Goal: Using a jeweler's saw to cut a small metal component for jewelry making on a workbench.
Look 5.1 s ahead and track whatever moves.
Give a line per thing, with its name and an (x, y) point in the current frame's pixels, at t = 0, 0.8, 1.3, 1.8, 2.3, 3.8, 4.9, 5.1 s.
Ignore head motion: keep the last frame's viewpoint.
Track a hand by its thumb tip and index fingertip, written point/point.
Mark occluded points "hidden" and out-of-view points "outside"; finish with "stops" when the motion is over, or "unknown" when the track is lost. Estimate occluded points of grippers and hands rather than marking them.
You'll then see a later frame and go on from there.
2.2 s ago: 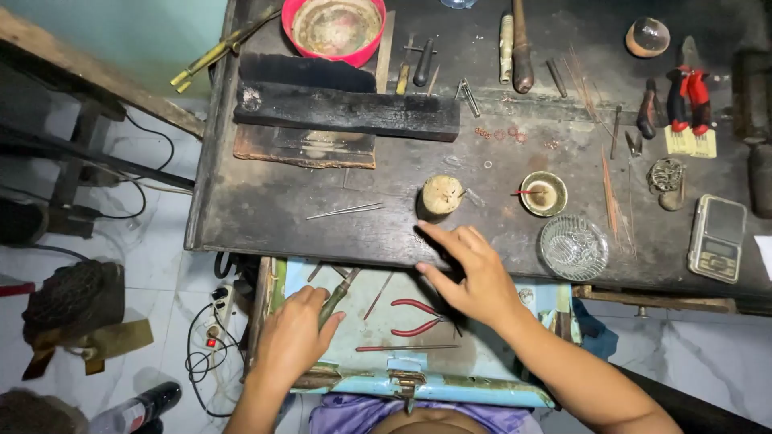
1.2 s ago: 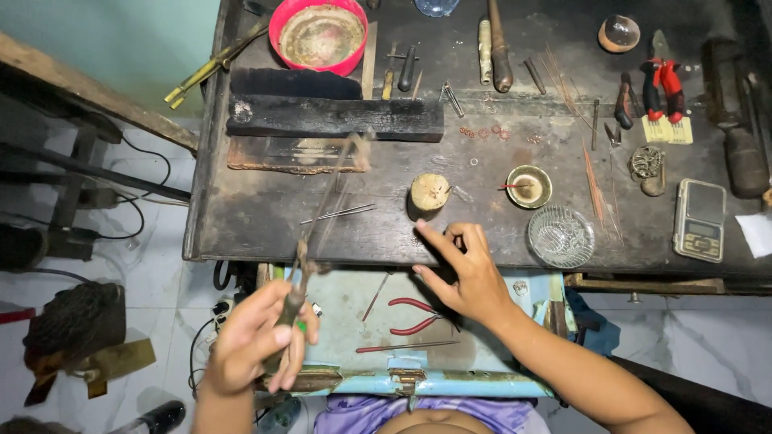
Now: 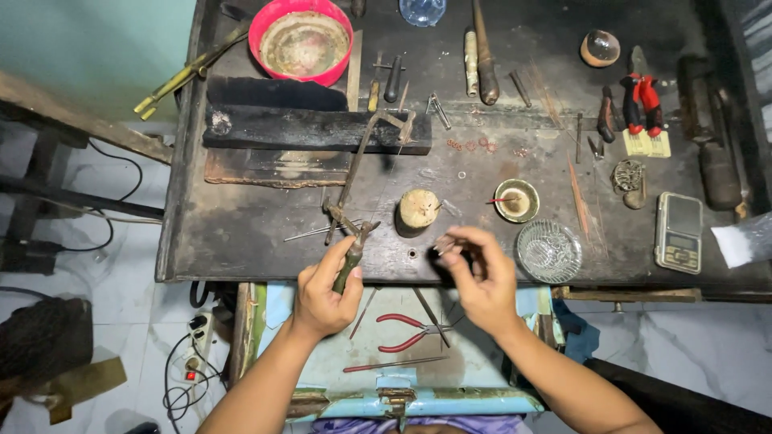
jeweler's saw: (347, 183) (349, 184) (349, 184) (350, 185) (351, 185) (346, 190) (480, 230) (478, 229)
small ornate metal jewelry piece: (444, 244) (459, 197) (469, 215) (468, 225) (469, 228) (433, 201) stops
left hand: (354, 271)/(357, 244) (356, 270)/(359, 243) (357, 270)/(360, 245) (357, 270)/(360, 245) (358, 271)/(361, 245) (353, 272)/(362, 245) (421, 283)/(425, 249) (422, 283)/(423, 248)
right hand: (445, 254)/(449, 233) (463, 205)/(468, 173) (468, 227)/(466, 202) (473, 237)/(468, 211) (474, 240)/(470, 216) (438, 204)/(442, 199) stops

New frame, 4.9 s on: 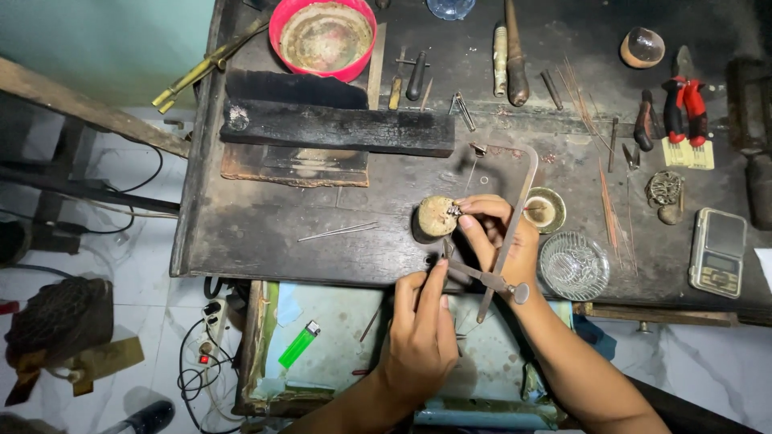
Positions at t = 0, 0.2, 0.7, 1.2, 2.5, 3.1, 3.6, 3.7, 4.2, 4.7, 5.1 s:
jeweler's saw: (505, 247) (503, 246) (486, 238) (487, 241) (497, 243) (499, 243) (499, 246) (496, 249) (496, 248) (493, 266) (491, 276)
left hand: (439, 299)/(445, 263) (439, 299)/(443, 261) (437, 298)/(438, 258) (435, 299)/(436, 259) (442, 300)/(442, 260) (441, 300)/(443, 260) (438, 300)/(441, 260) (437, 303)/(440, 265) (438, 303)/(441, 263) (430, 318)/(433, 280) (424, 327)/(431, 291)

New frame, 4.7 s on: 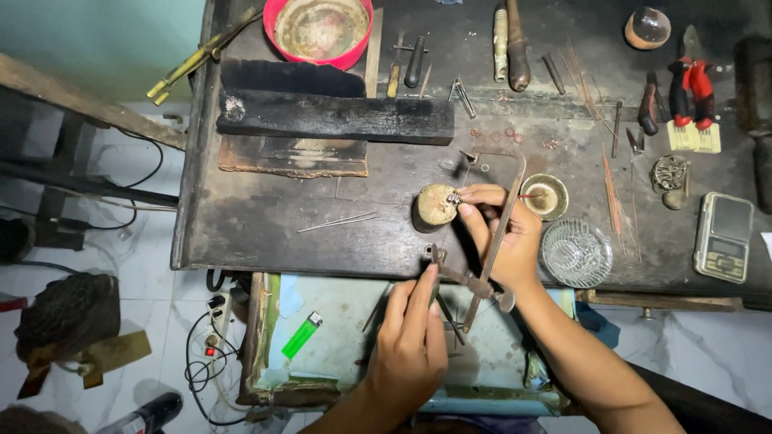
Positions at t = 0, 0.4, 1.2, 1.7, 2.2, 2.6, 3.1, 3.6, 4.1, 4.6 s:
jeweler's saw: (493, 253) (491, 264) (495, 261) (497, 255) (495, 262) (494, 259) (491, 270) (490, 275) (493, 263) (495, 253)
left hand: (430, 306)/(433, 268) (425, 315)/(431, 279) (429, 308)/(433, 276) (434, 302)/(434, 270) (428, 312)/(432, 278) (422, 313)/(429, 275) (425, 319)/(428, 285) (426, 324)/(428, 288) (426, 316)/(430, 279) (431, 306)/(432, 269)

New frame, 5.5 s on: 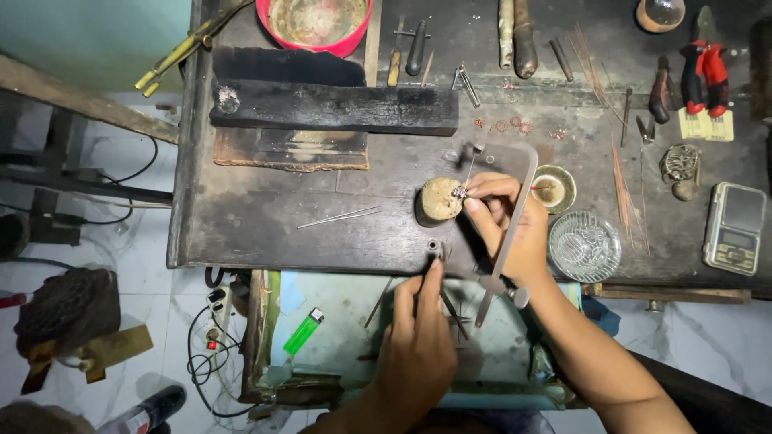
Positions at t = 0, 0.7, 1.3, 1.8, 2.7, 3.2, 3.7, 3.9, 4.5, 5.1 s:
jeweler's saw: (504, 248) (500, 260) (488, 274) (491, 264) (498, 239) (426, 234) (401, 228) (395, 241) (398, 230) (396, 229)
left hand: (436, 304)/(437, 265) (431, 313)/(436, 275) (429, 327)/(430, 291) (432, 317)/(435, 278) (441, 300)/(440, 256) (434, 310)/(445, 284) (432, 300)/(437, 267) (427, 314)/(435, 284) (427, 304)/(435, 272) (425, 306)/(434, 274)

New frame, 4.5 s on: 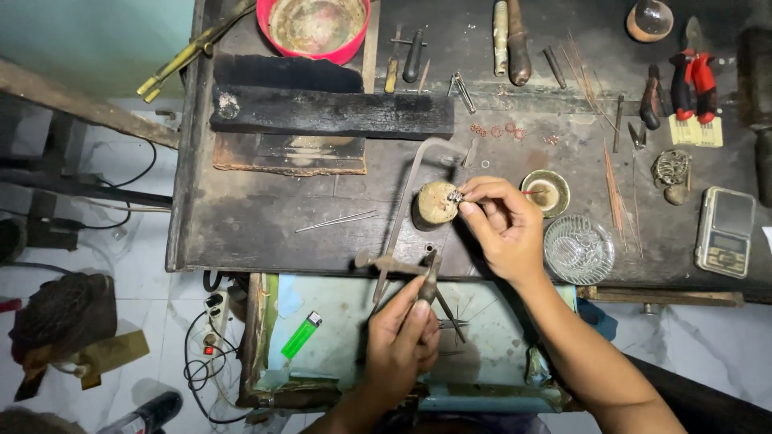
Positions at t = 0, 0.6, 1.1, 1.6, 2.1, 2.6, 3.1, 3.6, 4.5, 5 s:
jeweler's saw: (397, 231) (395, 231) (392, 239) (393, 240) (392, 246) (362, 253) (390, 248) stops
small ornate metal jewelry piece: (455, 195) (455, 196) (455, 197) (455, 197) (455, 197) (458, 196) (517, 227) (526, 250) (530, 261) (526, 257)
left hand: (426, 305)/(433, 274) (424, 306)/(433, 275) (423, 311)/(437, 285) (423, 313)/(437, 293) (422, 319)/(435, 296) (397, 317)/(412, 294) (411, 316)/(416, 287) (410, 315)/(411, 284) stops
right hand: (464, 205)/(469, 202) (465, 204)/(470, 202) (465, 205)/(467, 202) (465, 205)/(469, 202) (465, 205)/(469, 202) (467, 203)/(475, 200) (519, 245)/(554, 224) (523, 266)/(568, 250) (520, 277)/(582, 256) (545, 272)/(541, 252)

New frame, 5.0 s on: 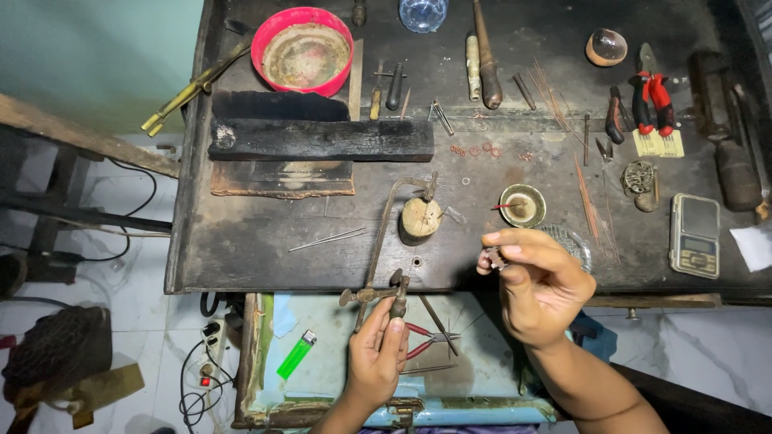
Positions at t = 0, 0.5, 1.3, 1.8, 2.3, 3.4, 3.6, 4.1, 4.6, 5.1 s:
jeweler's saw: (375, 260) (375, 261) (375, 261) (389, 266) (455, 261) (458, 253) (467, 250) (474, 241) stops
small ornate metal jewelry piece: (495, 258) (491, 265) (485, 255) (446, 206) (431, 210) stops
left hand: (399, 325)/(398, 295) (400, 326)/(396, 294) (400, 325)/(402, 296) (395, 327)/(396, 298) (409, 310)/(407, 276) (413, 305)/(413, 269) (419, 307)/(419, 268) (425, 300)/(424, 262) stops
right hand: (511, 271)/(508, 254) (511, 275)/(497, 257) (505, 251)/(494, 245) (456, 209)/(452, 198) (441, 212)/(439, 211) (444, 217)/(447, 209) stops

